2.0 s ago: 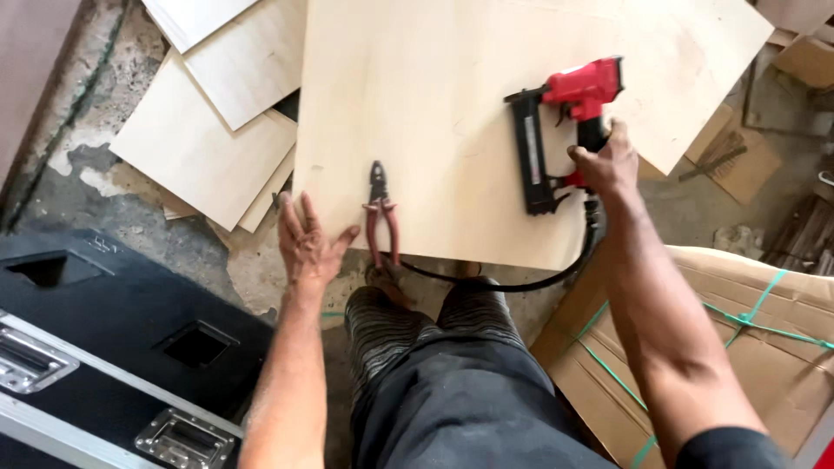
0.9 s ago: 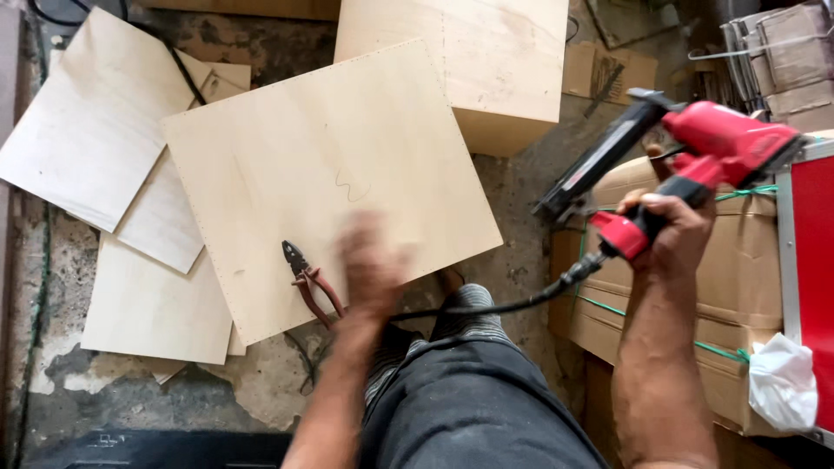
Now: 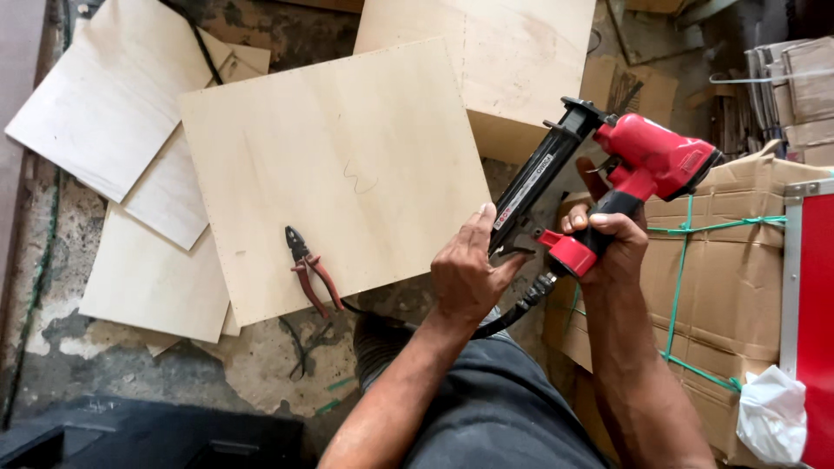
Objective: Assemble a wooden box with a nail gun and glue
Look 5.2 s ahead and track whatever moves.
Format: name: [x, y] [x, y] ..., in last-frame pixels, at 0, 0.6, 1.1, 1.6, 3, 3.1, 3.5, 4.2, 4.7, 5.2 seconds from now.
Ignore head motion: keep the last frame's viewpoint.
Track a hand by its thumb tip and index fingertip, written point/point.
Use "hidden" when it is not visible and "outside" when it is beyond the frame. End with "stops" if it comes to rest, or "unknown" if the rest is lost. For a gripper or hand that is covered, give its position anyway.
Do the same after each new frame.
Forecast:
red and black pneumatic nail gun with hose: [623, 176] [580, 197] [586, 213] [602, 203] [427, 252] [426, 253] [426, 253] [438, 256] [458, 256] [474, 259]
left hand: [534, 256]/[492, 206] [488, 305]/[424, 217] [456, 286]/[458, 278] [385, 258]/[348, 272] [424, 279]/[388, 265] [429, 277]/[390, 262] [430, 280]/[389, 267] [438, 287]/[402, 274] [441, 287]/[408, 270] [453, 290]/[421, 272]
right hand: [602, 215]/[595, 163] [560, 255]/[530, 200] [576, 255]/[593, 264] [606, 238]/[621, 241] [453, 284]/[458, 275] [444, 284]/[450, 278] [442, 288]/[445, 279] [449, 289]/[450, 280] [485, 291]/[492, 280] [500, 289]/[503, 286]

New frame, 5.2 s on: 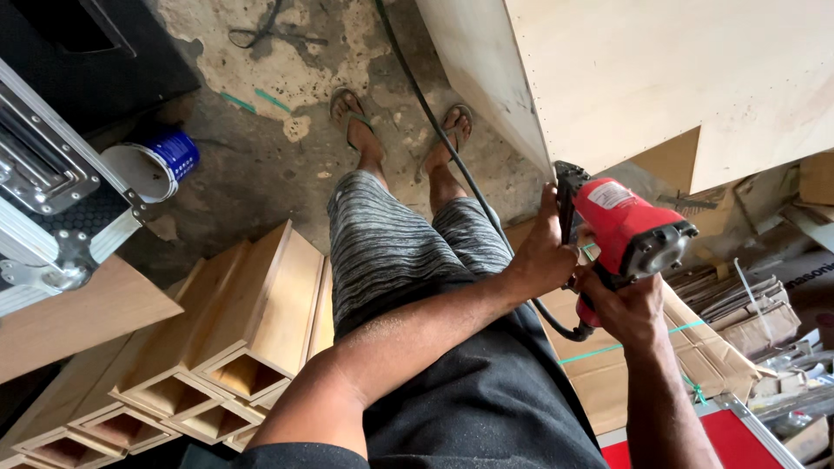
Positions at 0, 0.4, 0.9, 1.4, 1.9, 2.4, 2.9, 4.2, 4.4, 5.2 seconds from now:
red and black pneumatic nail gun with hose: [620, 234] [623, 249] [615, 253] [601, 247] [594, 245] [735, 286] [802, 203] outside outside outside
left hand: [582, 240]/[558, 173] [580, 259]/[556, 193] [581, 258]/[558, 194] [573, 261]/[563, 222] [570, 118]/[583, 6] [565, 109]/outside [556, 116]/[574, 2] [550, 116]/[570, 7] [545, 112]/[567, 17] [325, 103]/[338, 117]
right hand: [582, 270]/[587, 272] [580, 281]/[582, 284] [578, 286]/[583, 288] [569, 287]/[574, 291] [558, 279]/[561, 287] [667, 307]/[683, 321] [754, 236]/[765, 222] outside [832, 151]/[829, 132] outside

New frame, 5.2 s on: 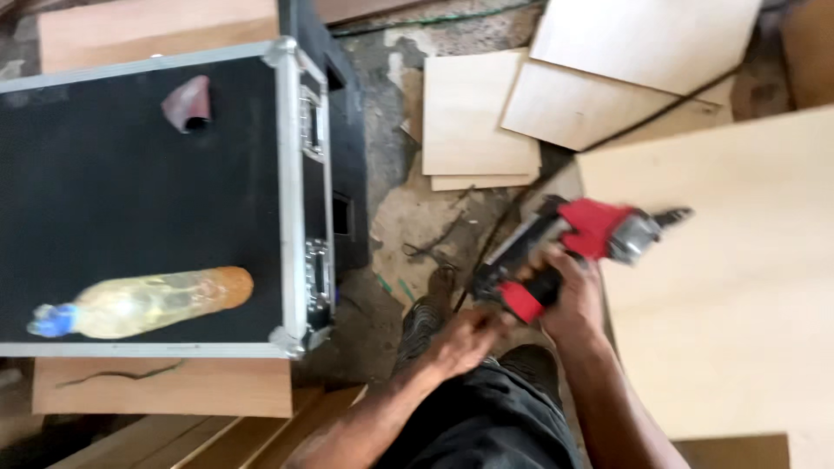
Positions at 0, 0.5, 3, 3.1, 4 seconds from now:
red and black pneumatic nail gun with hose: [573, 245] [254, 105] hidden hidden hidden
open plywood box with reddish interior: [723, 280] [723, 280] [695, 274] [688, 266] [715, 389]
left hand: [506, 318]/[504, 326] [278, 185]/[291, 201] unknown
right hand: [546, 252]/[543, 253] [496, 283]/[532, 248] [688, 407]/[709, 441] [689, 416]/[698, 433] outside

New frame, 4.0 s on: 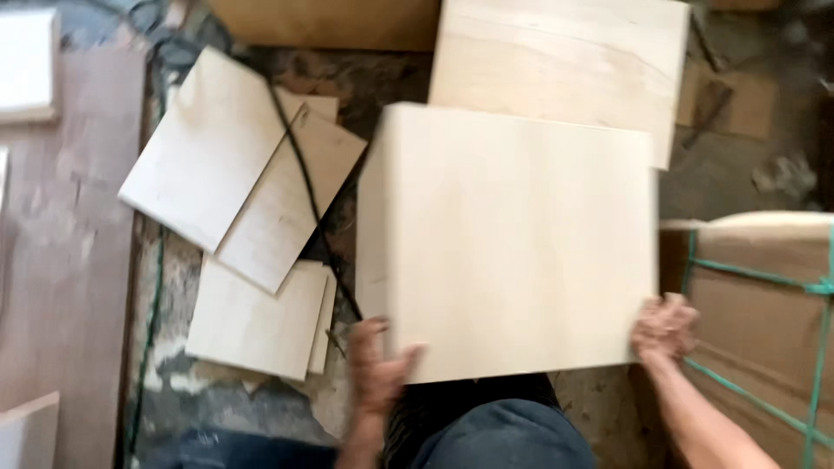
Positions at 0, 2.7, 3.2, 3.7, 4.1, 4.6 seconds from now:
open plywood box with reddish interior: [515, 245] [394, 229] [417, 231] [434, 224] [449, 221] [441, 229]
left hand: [418, 349]/[388, 330] [539, 245]/[533, 246] [596, 183]/[544, 180] [218, 360]/[143, 375] [363, 317]/[367, 322] [309, 285]/[299, 280]

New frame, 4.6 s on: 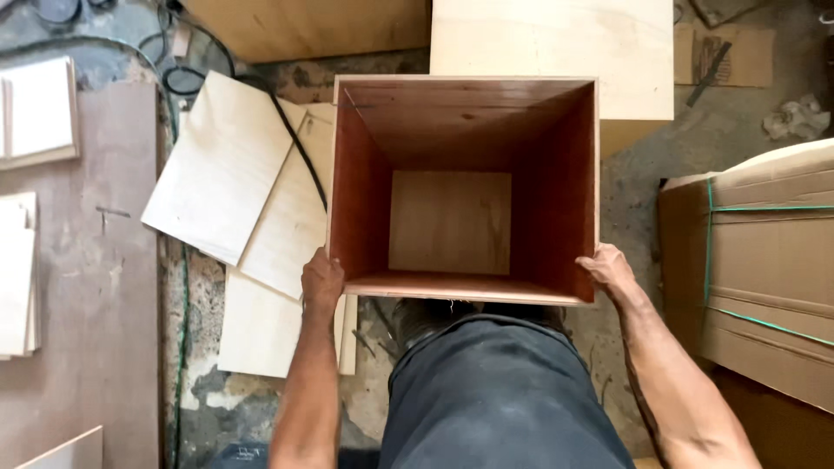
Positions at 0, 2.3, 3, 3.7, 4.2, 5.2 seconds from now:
open plywood box with reddish interior: [463, 191] [516, 201] stops
white plastic glue bag: hidden outside [548, 314] [418, 322] [423, 324] [453, 330]
left hand: [342, 259]/[331, 257] [462, 349]/[452, 356] [516, 290]/[511, 283] [384, 294]/[402, 300] [390, 296]/[404, 305] [420, 298]/[432, 310]
right hand: [579, 259]/[585, 262] outside [526, 310]/[516, 291] [383, 304]/[388, 302] [391, 304]/[401, 307] [422, 306]/[429, 314]

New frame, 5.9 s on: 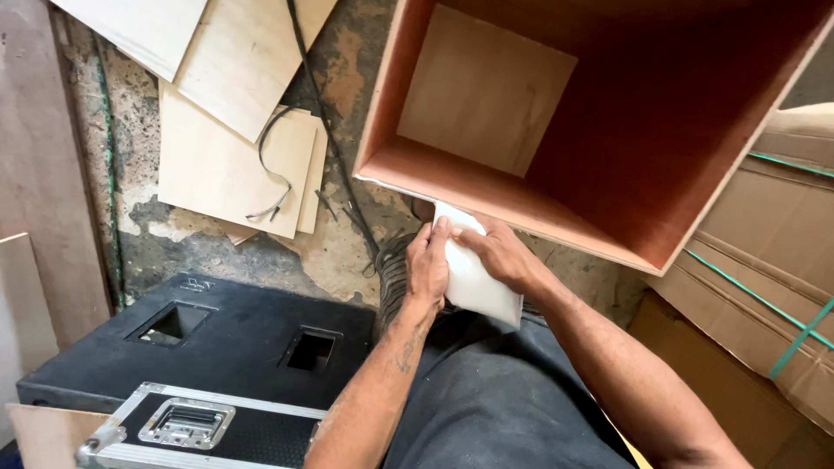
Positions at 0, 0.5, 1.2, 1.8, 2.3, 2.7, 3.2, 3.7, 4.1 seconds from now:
white plastic glue bag: [476, 267] [517, 281] [569, 302] [613, 323] [634, 334] [643, 339] [643, 336] [610, 321] [624, 320]
left hand: [445, 219]/[453, 231] [489, 231]/[496, 243] [545, 252]/[545, 260] [597, 272]/[591, 278] [629, 284]/[621, 290] [646, 289]/[635, 294] [619, 287]/[614, 297] [577, 270]/[579, 278] [596, 272]/[596, 279]
right hand: [451, 235]/[450, 241] [497, 252]/[493, 256] [560, 272]/[554, 278] [609, 295]/[599, 297] [629, 301]/[616, 299] [638, 308]/[629, 307] [629, 309]/[621, 306] [602, 283]/[598, 290] [613, 284]/[605, 287]

